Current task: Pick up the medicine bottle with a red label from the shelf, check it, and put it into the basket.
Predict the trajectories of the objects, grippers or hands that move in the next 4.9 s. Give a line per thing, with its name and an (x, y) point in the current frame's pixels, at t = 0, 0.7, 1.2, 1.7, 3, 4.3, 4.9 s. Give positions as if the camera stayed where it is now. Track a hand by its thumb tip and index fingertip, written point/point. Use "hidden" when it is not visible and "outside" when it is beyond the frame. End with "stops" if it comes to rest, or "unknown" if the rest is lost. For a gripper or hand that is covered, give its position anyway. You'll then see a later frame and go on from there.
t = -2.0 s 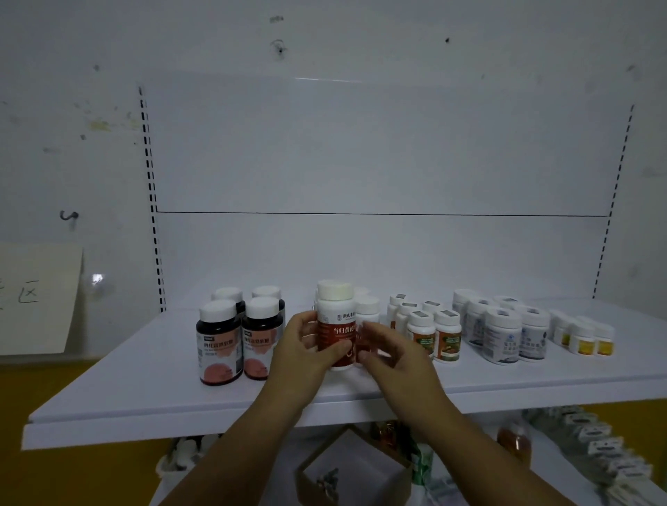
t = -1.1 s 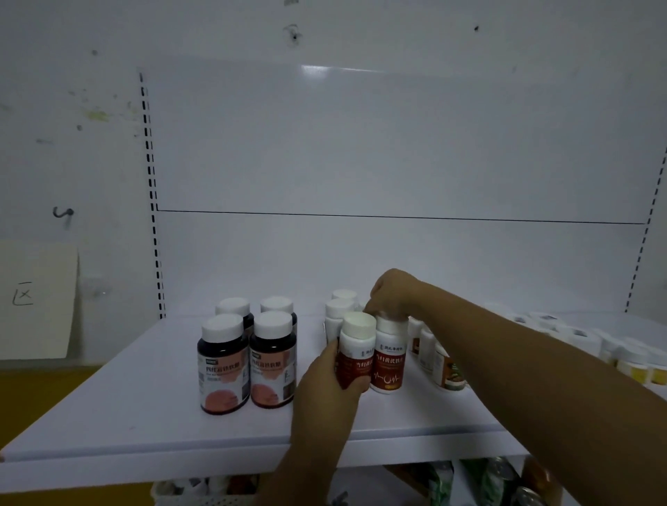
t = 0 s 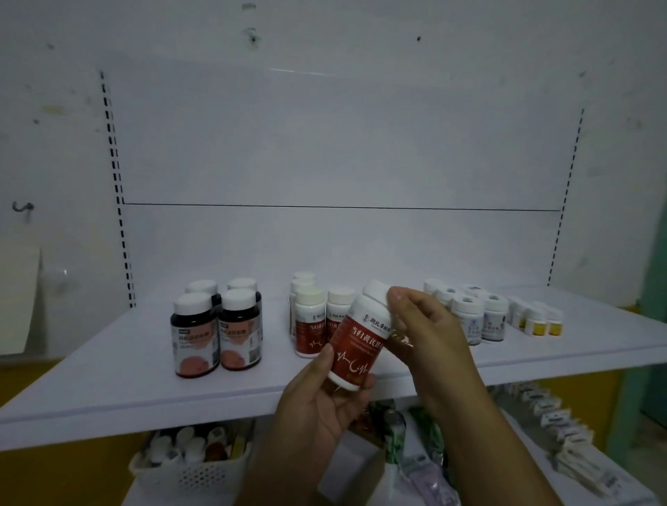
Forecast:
white medicine bottle with red label: (362, 336) (346, 323) (357, 314) (356, 314) (328, 282) stops
white medicine bottle with red label: (299, 291) (299, 291) (299, 291) (299, 291) (299, 291) (304, 242) (369, 302)
left hand: (329, 349)/(352, 345) (323, 349)/(341, 334) (362, 357)/(342, 328) (352, 355)/(339, 326) (324, 334)/(295, 287) (310, 306)/(281, 276) (357, 333)/(368, 316)
right hand: (390, 290)/(384, 290) (365, 309)/(361, 296) (373, 313)/(372, 295) (377, 313)/(371, 295) (330, 279)/(330, 279) (303, 207)/(313, 216) (375, 252)/(362, 259)

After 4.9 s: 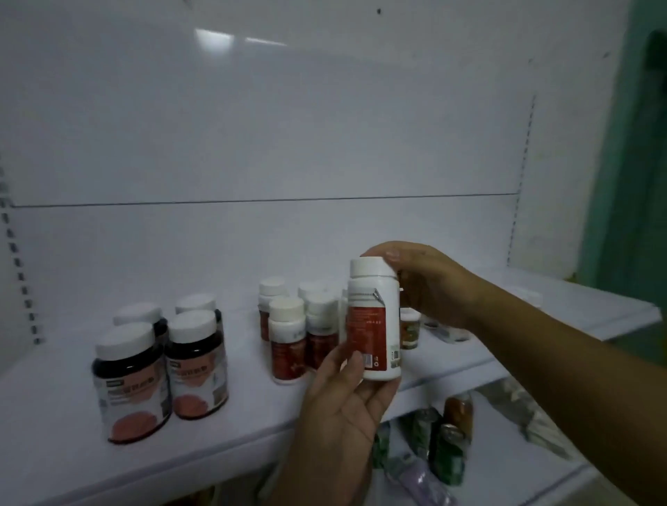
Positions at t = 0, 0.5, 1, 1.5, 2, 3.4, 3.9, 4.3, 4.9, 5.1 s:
white medicine bottle with red label: (373, 318) outside outside outside hidden hidden hidden hidden hidden hidden
white medicine bottle with red label: (272, 303) (272, 303) (272, 303) (272, 303) (272, 303) (272, 303) (325, 308) (365, 312) (421, 317) (477, 337)
left hand: (377, 369)/(369, 332) (636, 505)/(645, 505) outside outside outside unknown
right hand: (376, 255)/(357, 263) outside outside outside outside unknown

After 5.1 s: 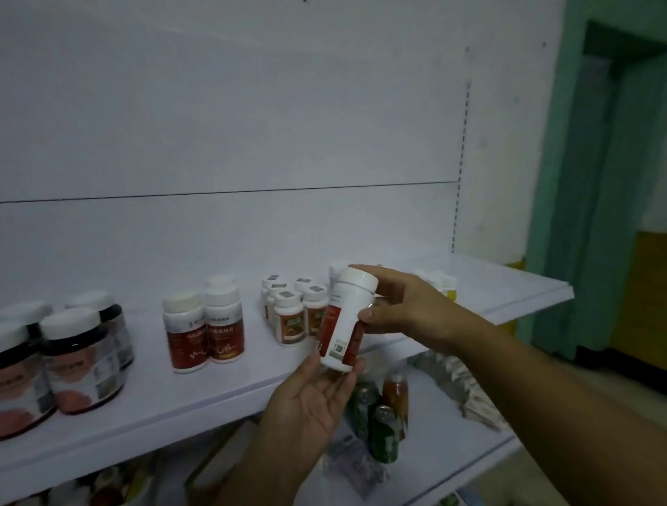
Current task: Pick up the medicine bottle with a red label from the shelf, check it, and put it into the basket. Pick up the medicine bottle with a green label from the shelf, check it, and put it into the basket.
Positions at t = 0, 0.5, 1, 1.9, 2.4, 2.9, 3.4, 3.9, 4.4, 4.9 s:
white medicine bottle with red label: (347, 319) (583, 433) outside hidden hidden hidden hidden hidden hidden hidden
small bottle with green and orange label: (316, 311) (316, 311) (316, 311) (316, 311) (316, 311) (317, 314) (334, 325) (314, 318) (333, 312) (327, 313)
left hand: (321, 346)/(341, 339) (547, 444)/(569, 452) outside outside/(642, 501) (434, 325)/(425, 310) (314, 347)/(317, 336) (302, 331)/(321, 351) (290, 319)/(326, 339) (341, 338)/(320, 324) (332, 342)/(316, 322)
right hand: (357, 316)/(343, 274) (607, 409)/(593, 393) outside outside (443, 383)/(425, 342) (313, 300)/(310, 282) (347, 305)/(354, 309) (329, 289)/(329, 293) (342, 290)/(341, 276) (334, 292)/(333, 281)

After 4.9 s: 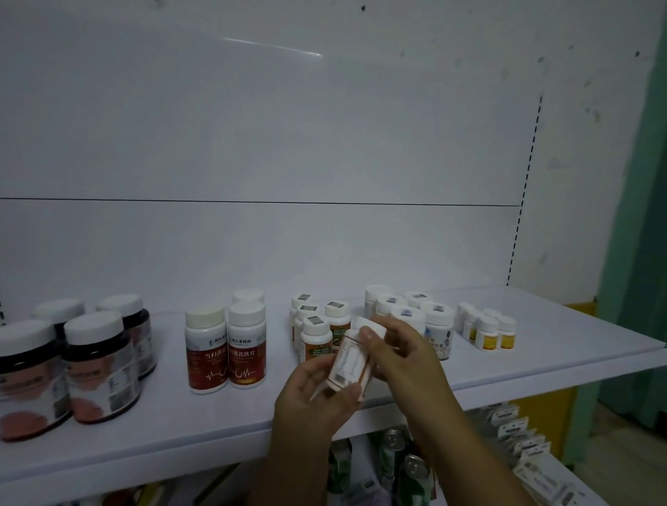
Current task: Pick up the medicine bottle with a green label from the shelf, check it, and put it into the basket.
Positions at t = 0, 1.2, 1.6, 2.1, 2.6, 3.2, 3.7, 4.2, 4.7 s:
small bottle with green and orange label: (354, 358) (349, 338) stops
small bottle with green and orange label: (316, 341) (316, 341) (321, 346) (344, 351) (345, 347) (332, 353) (329, 332) (316, 346) (314, 337)
left hand: (358, 387)/(341, 359) (334, 353)/(303, 314) (328, 352)/(308, 319) (342, 332)/(343, 325) (327, 304)/(328, 297) (329, 306)/(328, 305) (328, 325)/(320, 309) (326, 359)/(305, 329) (326, 353)/(302, 312)
right hand: (365, 328)/(365, 315) (346, 348)/(351, 313) (362, 356)/(359, 346) (364, 349)/(324, 371) (368, 350)/(331, 347) (330, 358)/(315, 339) (329, 360)/(342, 327) (359, 307)/(349, 289) (327, 312)/(338, 303)

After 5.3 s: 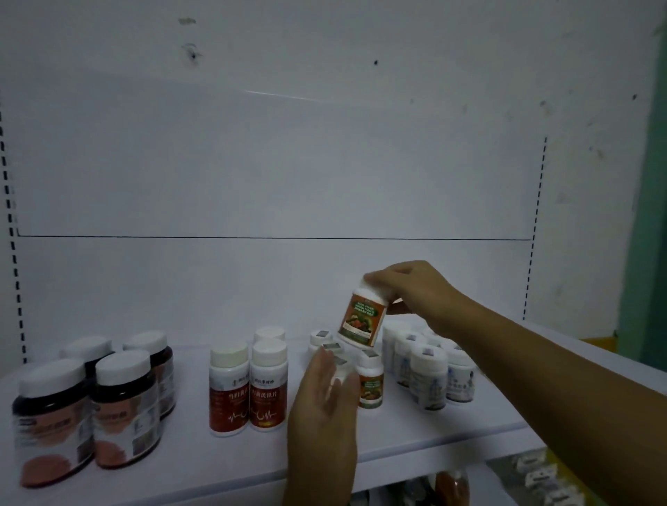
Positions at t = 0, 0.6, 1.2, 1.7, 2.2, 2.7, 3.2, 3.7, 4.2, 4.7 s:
small bottle with green and orange label: (364, 314) (360, 352) (346, 353) (363, 360) (382, 305) (361, 325) (357, 349) stops
small bottle with green and orange label: (331, 349) (331, 349) (331, 349) (331, 349) (331, 349) (331, 349) (331, 349) (325, 341) (435, 354) outside
left hand: (351, 371)/(329, 339) (341, 367)/(357, 353) (367, 388)/(332, 348) (385, 396)/(350, 358) (365, 388)/(315, 335) (352, 393)/(316, 348) (353, 387)/(313, 349) (350, 382)/(315, 345) (401, 385)/(426, 373) outside
right hand: (365, 276)/(365, 287) (350, 298)/(351, 315) (353, 310)/(346, 323) (372, 308)/(364, 319) (392, 279)/(390, 268) (358, 303)/(361, 294) (346, 334)/(351, 325) (317, 316)/(332, 313) (428, 303)/(429, 320) outside

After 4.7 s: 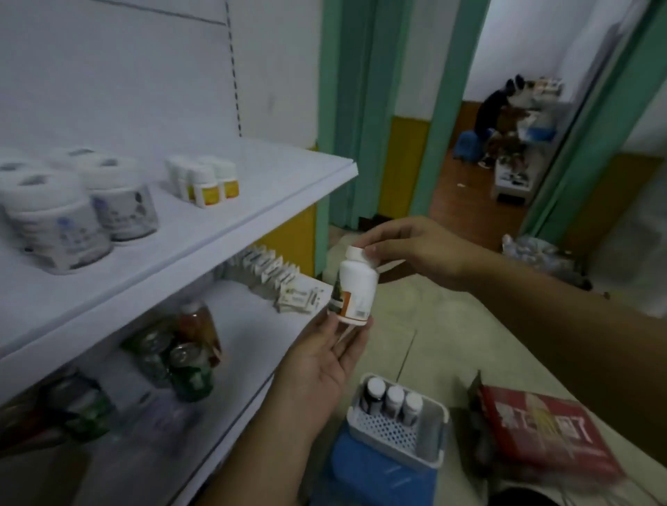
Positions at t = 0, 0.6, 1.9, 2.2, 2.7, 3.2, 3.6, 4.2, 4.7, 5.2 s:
small bottle with green and orange label: (354, 287) (440, 394) hidden hidden hidden hidden hidden (429, 417) stops
small bottle with green and orange label: outside outside outside outside outside outside outside (388, 285) (398, 381) (366, 415)
left hand: (340, 316)/(352, 303) (392, 401)/(387, 395) (302, 280)/(271, 237) (50, 286)/(21, 222) outside outside outside (366, 305)/(385, 304) (370, 376)/(373, 377) (339, 424)/(345, 419)
right hand: (364, 252)/(353, 251) (439, 390)/(439, 381) (310, 332)/(285, 293) (147, 280)/(96, 238) outside outside outside (408, 258)/(391, 254) (404, 376)/(407, 370) (365, 417)/(366, 409)

